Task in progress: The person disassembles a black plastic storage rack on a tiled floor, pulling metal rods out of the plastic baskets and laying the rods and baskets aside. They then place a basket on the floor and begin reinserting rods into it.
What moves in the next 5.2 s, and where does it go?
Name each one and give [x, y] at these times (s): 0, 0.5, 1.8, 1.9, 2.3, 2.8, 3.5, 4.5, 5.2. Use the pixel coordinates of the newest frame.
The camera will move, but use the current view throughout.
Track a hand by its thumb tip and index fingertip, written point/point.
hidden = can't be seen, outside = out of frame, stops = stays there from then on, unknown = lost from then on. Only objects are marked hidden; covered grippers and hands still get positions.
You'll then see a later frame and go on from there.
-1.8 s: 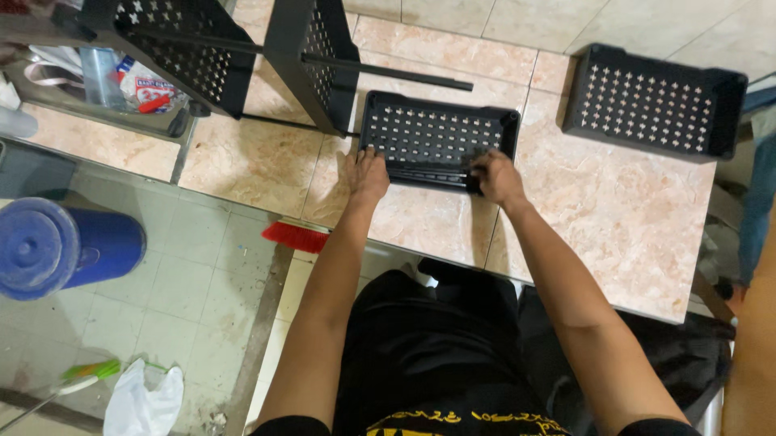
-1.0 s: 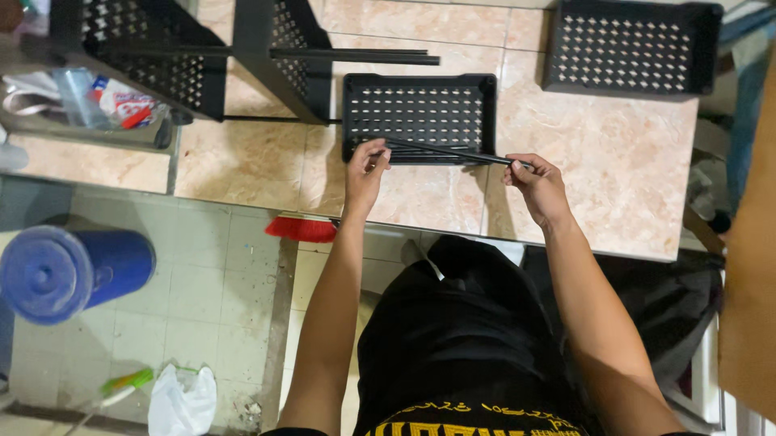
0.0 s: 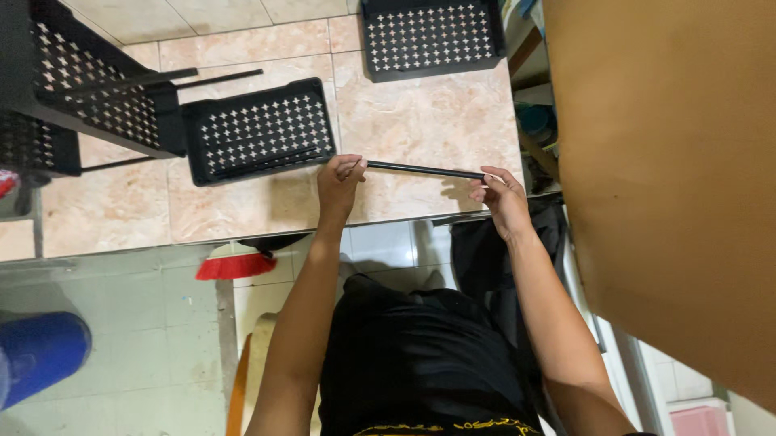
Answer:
black metal rod: [424, 170] [454, 153] [435, 104] [432, 102] [432, 95] [430, 86] [431, 85] stops
left hand: [367, 158]/[363, 154] [395, 155]/[394, 144] [405, 132]/[392, 102] [408, 140]/[396, 110] [406, 146]/[395, 117] [404, 133]/[392, 108] [405, 137]/[392, 112] [406, 137]/[392, 114] [405, 134]/[394, 107]
right hand: [487, 174]/[481, 164] [512, 149]/[512, 140] [464, 127]/[478, 100] [463, 132]/[474, 107] [461, 136]/[467, 98] [468, 125]/[467, 97] [467, 128]/[467, 94] [465, 131]/[467, 93] [467, 127]/[474, 102]

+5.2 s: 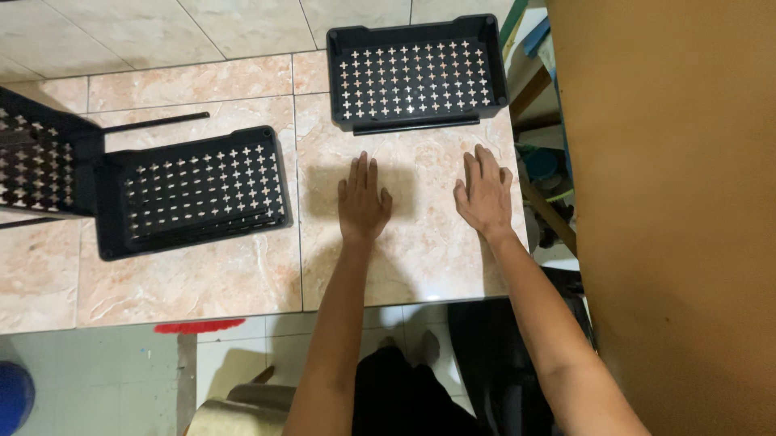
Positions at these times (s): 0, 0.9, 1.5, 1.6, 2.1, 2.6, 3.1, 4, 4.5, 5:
black metal rod: hidden hidden hidden hidden hidden hidden [220, 226] [205, 192] [220, 202] [297, 212]
left hand: [385, 189]/[371, 156] [378, 321]/[371, 290] [256, 342]/[243, 321] [238, 340]/[222, 321] [162, 282]/[144, 264] [144, 231]/[133, 212] [182, 233]/[181, 216] [147, 194]/[149, 189] [135, 211]/[156, 198] [209, 212]/[215, 203]
right hand: [460, 182]/[469, 153] [457, 295]/[462, 252] [372, 289]/[363, 277] [353, 287]/[344, 275] [291, 236]/[280, 227] [249, 206]/[242, 192] [256, 215]/[246, 202] [258, 178]/[258, 178] [298, 190]/[290, 185] [381, 218]/[387, 214]

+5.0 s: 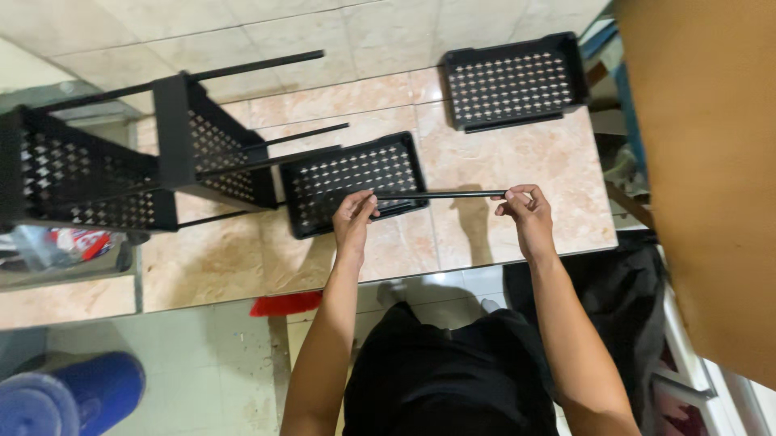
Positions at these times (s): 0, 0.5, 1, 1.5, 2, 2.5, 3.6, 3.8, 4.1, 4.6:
black metal rod: [441, 195] [522, 210] [561, 231] [553, 235] [530, 191] [529, 161] [516, 136] stops
left hand: [374, 199]/[372, 193] [442, 210]/[439, 205] [477, 236]/[472, 231] [477, 243]/[471, 240] [480, 217]/[467, 194] [476, 191]/[463, 167] [484, 170]/[467, 142] stops
right hand: [508, 194]/[511, 191] [586, 207]/[589, 206] [620, 216]/[620, 213] [603, 227]/[599, 220] [563, 201]/[572, 183] [555, 182]/[575, 152] [535, 162]/[549, 132] stops

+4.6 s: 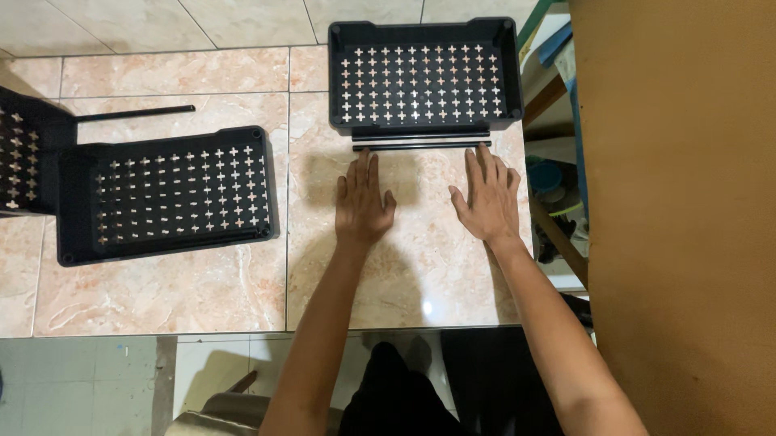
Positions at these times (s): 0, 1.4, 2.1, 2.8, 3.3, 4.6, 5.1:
left hand: [388, 193]/[371, 155] [386, 195]/[371, 158] [386, 194]/[368, 155] [370, 216]/[360, 187] [335, 308]/[344, 294] [82, 259]/[86, 248] [116, 224]/[123, 214]
right hand: [452, 190]/[472, 151] [453, 190]/[472, 153] [461, 187]/[475, 155] [481, 215]/[493, 194] [508, 278]/[491, 268] [227, 233]/[226, 224] [200, 241]/[218, 213]

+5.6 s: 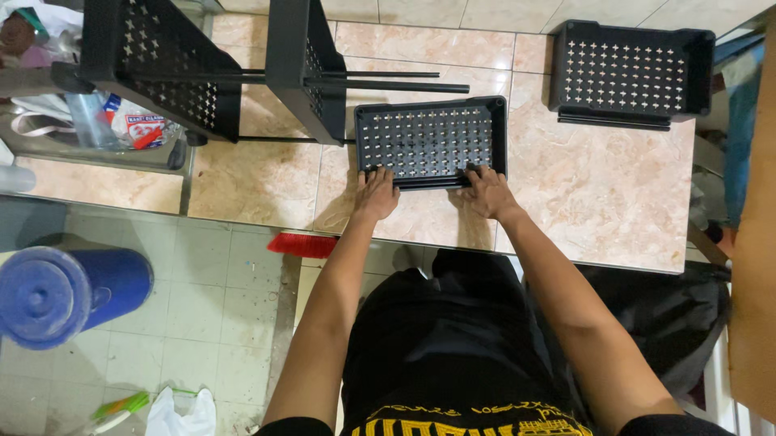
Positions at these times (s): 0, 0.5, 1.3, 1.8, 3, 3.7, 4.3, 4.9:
black metal rod: [430, 180] [432, 186] [438, 163] [447, 148] [602, 190] [636, 210] [598, 196] [594, 157]
left hand: [404, 182]/[395, 163] [406, 188]/[394, 169] [404, 161]/[394, 151] [378, 146]/[381, 139] [527, 192]/[523, 178] [570, 227]/[565, 200] [546, 216]/[540, 189] [545, 172]/[537, 142]
right hand: [449, 188]/[457, 160] [458, 184]/[463, 153] [478, 159]/[476, 146] [516, 139]/[515, 140] [676, 217]/[678, 200] [711, 237]/[709, 220] [652, 212]/[657, 194] [640, 178]/[650, 158]

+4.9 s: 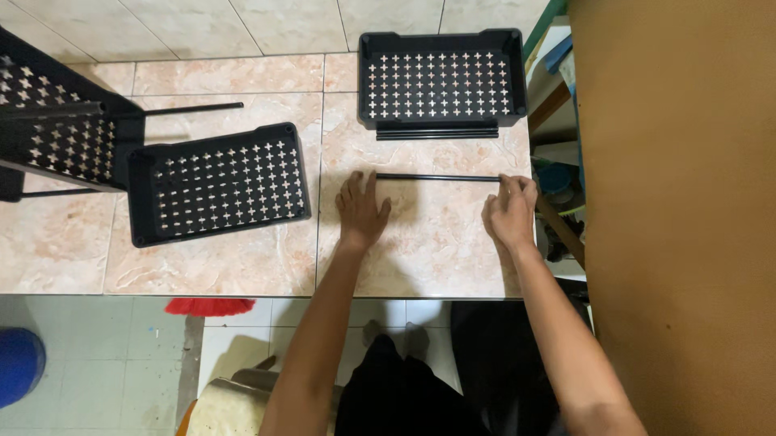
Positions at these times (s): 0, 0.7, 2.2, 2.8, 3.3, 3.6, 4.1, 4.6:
black metal rod: [439, 178] [436, 164] [443, 164] [443, 161] [434, 156] [435, 157] [437, 151] [435, 146]
left hand: [389, 200]/[373, 168] [406, 209]/[396, 172] [411, 194]/[396, 156] [410, 195]/[396, 156] [408, 195]/[396, 162] [408, 195]/[396, 162] [408, 195]/[394, 155] [408, 196]/[394, 156]
right hand: [495, 196]/[501, 172] [482, 206]/[480, 175] [468, 190]/[475, 162] [468, 189]/[475, 162] [467, 189]/[473, 166] [467, 191]/[474, 163] [468, 190]/[479, 158] [467, 189]/[478, 157]

